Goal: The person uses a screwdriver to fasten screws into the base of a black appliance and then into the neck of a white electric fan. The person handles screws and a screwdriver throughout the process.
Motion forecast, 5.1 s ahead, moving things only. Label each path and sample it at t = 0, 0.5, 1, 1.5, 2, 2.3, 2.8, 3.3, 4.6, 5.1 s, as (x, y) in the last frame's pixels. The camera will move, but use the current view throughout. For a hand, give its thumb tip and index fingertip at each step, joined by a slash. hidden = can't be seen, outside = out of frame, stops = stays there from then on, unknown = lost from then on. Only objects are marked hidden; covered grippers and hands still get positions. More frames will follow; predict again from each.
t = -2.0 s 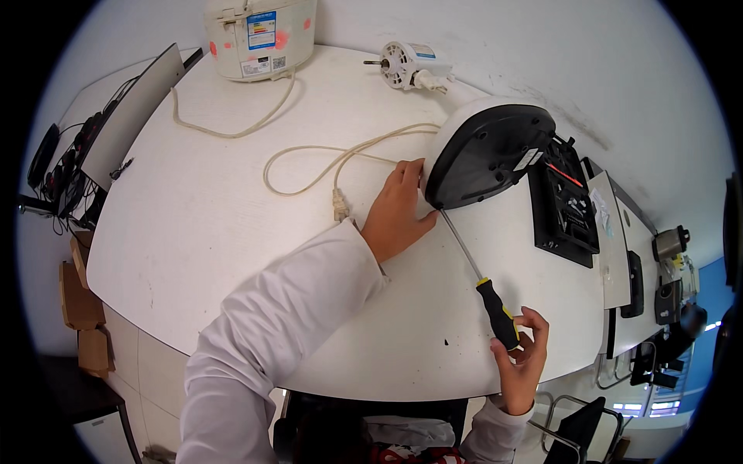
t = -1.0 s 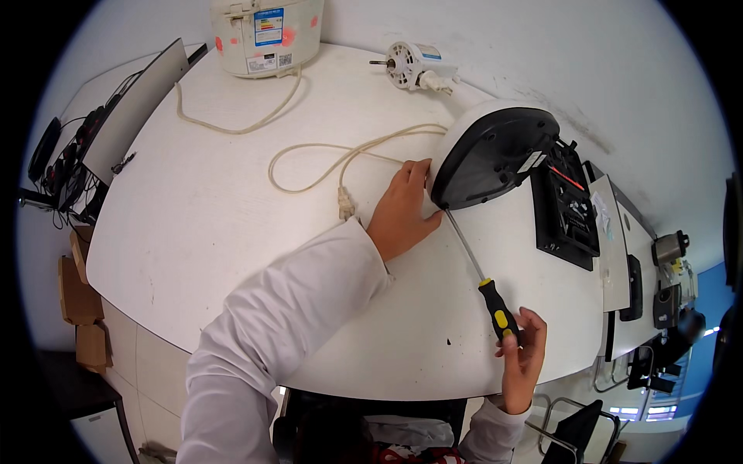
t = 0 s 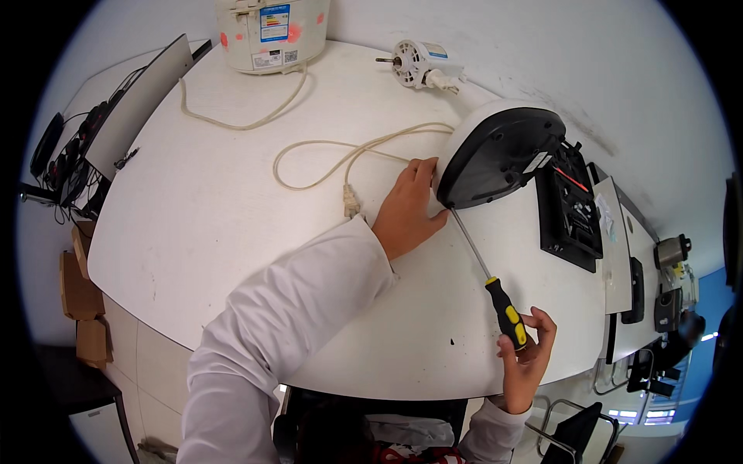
black and yellow screwdriver: (496, 290) (496, 287) (496, 288) (494, 287) (494, 283) (490, 287) (487, 284) (486, 285) (473, 287) (473, 286)
left hand: (444, 213)/(437, 164) (443, 212)/(437, 165) (442, 211)/(436, 164) (442, 210)/(436, 162) (438, 210)/(433, 161) (439, 211)/(434, 163) (437, 209)/(432, 161) (437, 208)/(433, 161) (433, 207)/(425, 168) (432, 205)/(424, 170)
right hand: (502, 339)/(533, 309) (512, 335)/(533, 310) (510, 337)/(531, 308) (510, 331)/(512, 320) (502, 336)/(517, 324) (492, 333)/(520, 309) (490, 337)/(521, 314) (495, 338)/(520, 321) (505, 340)/(483, 338) (471, 331)/(493, 316)

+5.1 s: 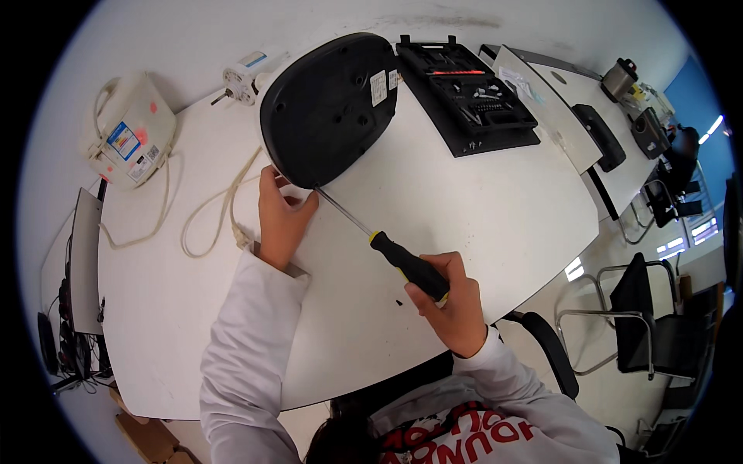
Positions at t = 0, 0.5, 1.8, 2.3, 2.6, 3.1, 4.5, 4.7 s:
black and yellow screwdriver: (383, 244) (405, 251) (480, 256) (471, 280) (476, 291) (485, 270) (419, 159) (420, 157)
white electric fan with black underside: (319, 104) (340, 111) (272, 131) (249, 138) (242, 143) (263, 148) (298, 138) (301, 136)
left hand: (314, 193)/(288, 170) (328, 201)/(298, 171) (239, 88)/(255, 84) (219, 102)/(237, 101) (209, 98)/(229, 97) (186, 74)/(210, 67) (229, 16)/(183, 6) (271, 11)/outside
right hand: (409, 286)/(425, 259) (433, 289)/(439, 257) (489, 308)/(504, 273) (479, 329)/(497, 287) (482, 333)/(501, 290) (478, 328)/(508, 285) (367, 213)/(394, 168) (368, 216)/(393, 170)

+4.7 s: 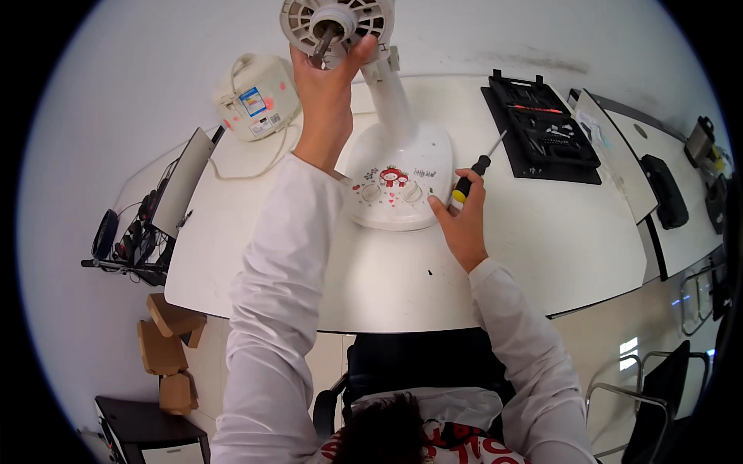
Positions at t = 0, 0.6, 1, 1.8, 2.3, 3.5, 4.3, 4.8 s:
black and yellow screwdriver: (482, 165) (471, 162) (488, 153) (618, 145) (609, 149) (596, 152) (597, 153) (600, 138)
small metal screw: (538, 169) (538, 169) (538, 169) (538, 169) (538, 169) (538, 169) (549, 171) (557, 172)
left hand: (375, 43)/(338, 21) (379, 42)/(340, 23) (374, 42)/(337, 27) (431, 51)/(428, 9) (511, 170)/(515, 162) (514, 167)/(514, 166) (531, 175)/(534, 165) (547, 173)/(549, 169)
right hand: (432, 201)/(460, 171) (429, 194)/(453, 166) (483, 184)/(488, 172) (597, 171)/(605, 165) (596, 168)/(603, 157) (587, 168)/(592, 154) stops

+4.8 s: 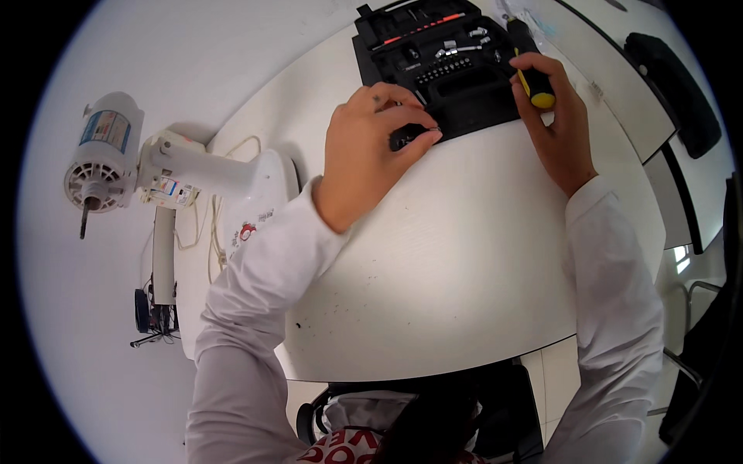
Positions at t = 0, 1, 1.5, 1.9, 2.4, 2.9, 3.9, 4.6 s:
black and yellow screwdriver: (517, 30) outside hidden hidden hidden outside (334, 446) (274, 386)
small metal screw: (439, 131) (234, 369) hidden hidden hidden (275, 396) (270, 381) (169, 379)
left hand: (426, 139)/(423, 132) (221, 375)/(240, 366) (341, 402)/(348, 393) (346, 395)/(352, 390) (329, 390)/(335, 387) (269, 405)/(273, 391) (262, 388)/(270, 378) (168, 384)/(183, 373)

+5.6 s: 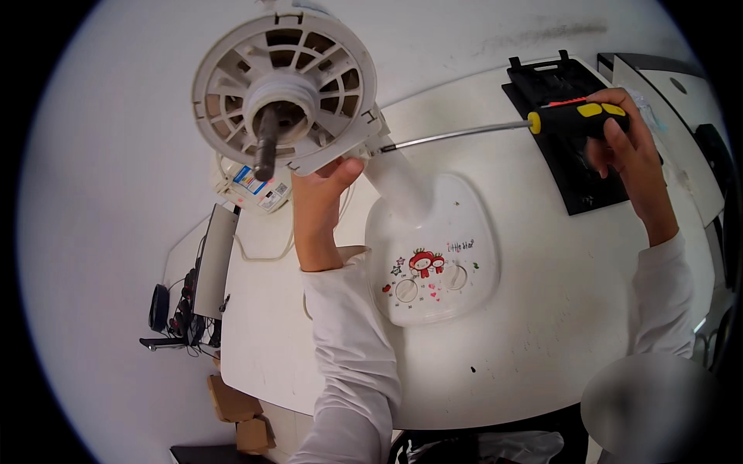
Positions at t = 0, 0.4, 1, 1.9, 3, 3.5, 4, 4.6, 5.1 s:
black and yellow screwdriver: (543, 122) (546, 133) (542, 125) (536, 122) (533, 136) stops
small metal screw: (376, 152) (374, 162) (363, 161) (356, 161) stops

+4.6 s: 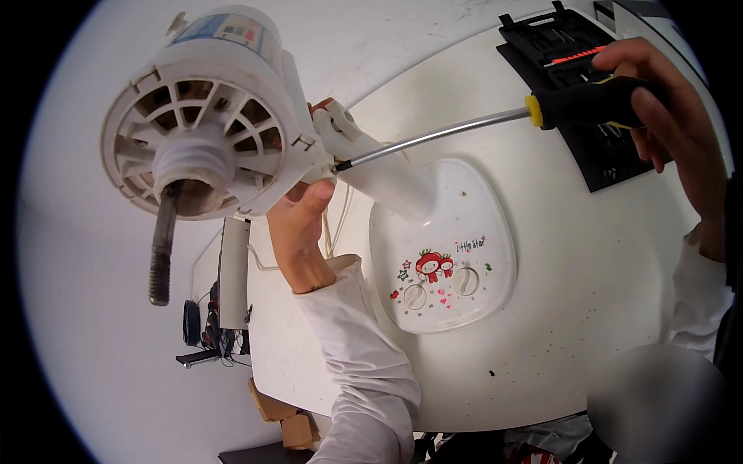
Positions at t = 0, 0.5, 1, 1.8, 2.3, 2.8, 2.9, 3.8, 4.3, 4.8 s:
right hand: (634, 85)/(608, 67) (633, 74)/(607, 61) (630, 84)/(605, 70) (637, 77)/(613, 74) (625, 90)/(605, 64) (641, 80)/(620, 72) (642, 75)/(625, 82) (644, 79)/(618, 66) (623, 73)/(610, 85) (641, 74)/(620, 84)

